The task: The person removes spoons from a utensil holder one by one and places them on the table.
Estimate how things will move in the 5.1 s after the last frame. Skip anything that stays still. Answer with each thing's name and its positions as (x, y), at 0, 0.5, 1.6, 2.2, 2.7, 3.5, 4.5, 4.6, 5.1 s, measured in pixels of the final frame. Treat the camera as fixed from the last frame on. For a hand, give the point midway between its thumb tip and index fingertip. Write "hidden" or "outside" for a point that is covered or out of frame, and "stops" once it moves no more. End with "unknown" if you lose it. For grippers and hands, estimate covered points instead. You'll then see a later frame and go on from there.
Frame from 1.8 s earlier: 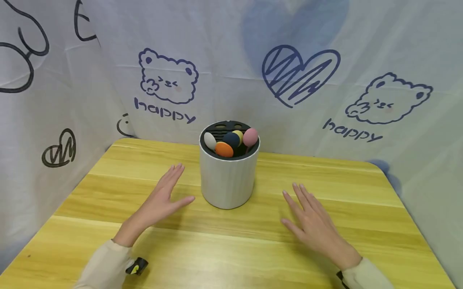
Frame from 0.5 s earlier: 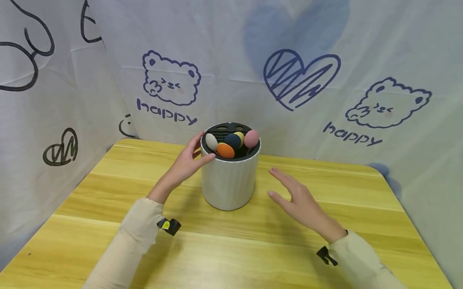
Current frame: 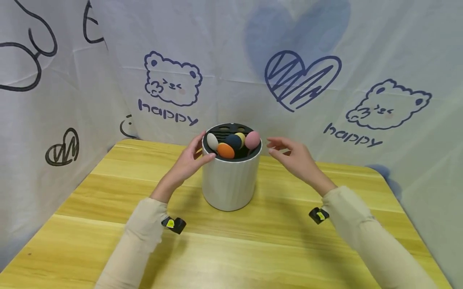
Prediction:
pink long-handled spoon: (252, 140) (252, 140) (250, 142) (249, 136) (252, 127) (260, 116) (276, 88) (281, 82) (283, 100)
right hand: (264, 146) (256, 136) (250, 140) (250, 134) (253, 125) (260, 116) (277, 86) (280, 81) (281, 97)

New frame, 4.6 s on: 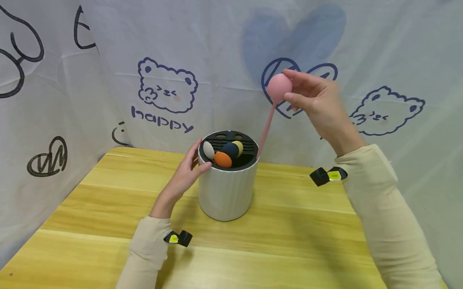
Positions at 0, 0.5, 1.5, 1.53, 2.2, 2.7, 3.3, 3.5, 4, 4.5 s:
pink long-handled spoon: (279, 89) (281, 107) (279, 155) (279, 155) (270, 180) (268, 190) (268, 194) (267, 194) (266, 197) (264, 201)
right hand: (278, 88) (279, 104) (277, 151) (277, 152) (269, 175) (266, 184) (267, 189) (267, 189) (264, 191) (263, 195)

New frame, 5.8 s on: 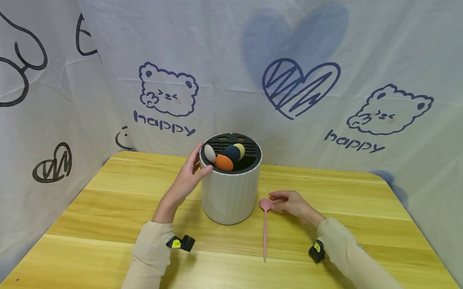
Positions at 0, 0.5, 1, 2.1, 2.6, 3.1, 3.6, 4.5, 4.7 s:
right hand: (266, 197) (270, 191) (275, 177) (265, 155) (255, 148) (241, 151) (237, 152) (233, 155) (232, 154)

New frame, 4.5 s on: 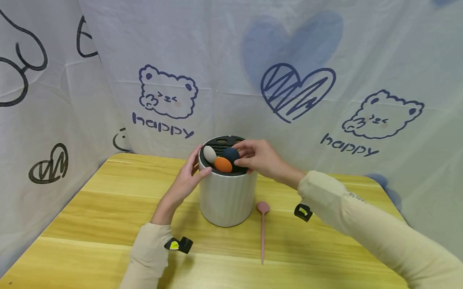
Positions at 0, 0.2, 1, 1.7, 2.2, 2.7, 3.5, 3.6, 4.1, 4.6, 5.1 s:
dark blue long-handled spoon: (231, 155) (231, 155) (234, 143) (239, 129) (247, 113) (254, 103) (265, 121) (267, 123) (270, 138) (268, 151) (273, 162)
right hand: (231, 157) (231, 156) (236, 143) (240, 129) (247, 114) (255, 103) (265, 119) (266, 121) (267, 136) (266, 149) (271, 157)

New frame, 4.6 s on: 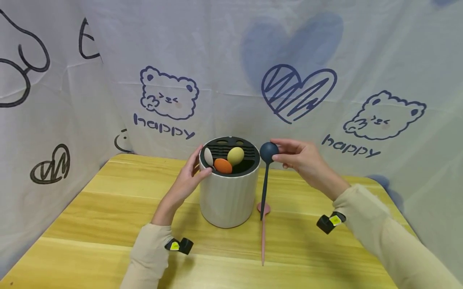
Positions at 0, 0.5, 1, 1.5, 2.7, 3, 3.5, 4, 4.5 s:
dark blue long-handled spoon: (269, 153) (274, 162) (279, 177) (281, 186) (282, 206) (281, 209) stops
right hand: (267, 150) (271, 158) (276, 173) (278, 182) (279, 200) (278, 203) stops

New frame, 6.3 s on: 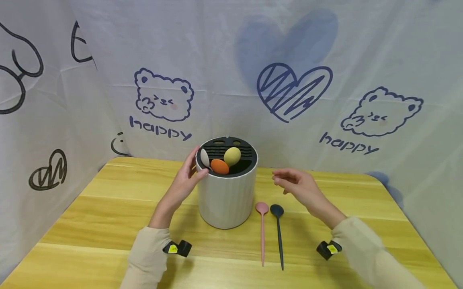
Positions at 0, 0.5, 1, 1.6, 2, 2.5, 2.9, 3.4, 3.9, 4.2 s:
yellow long-handled spoon: (231, 156) (231, 156) (231, 156) (231, 156) (231, 156) (230, 157) (229, 157) (227, 155) (229, 151) (235, 141)
right hand: (270, 175) (262, 175) (256, 167) (246, 152) (237, 150) (232, 153) (230, 154) (229, 152) (231, 147) (236, 140)

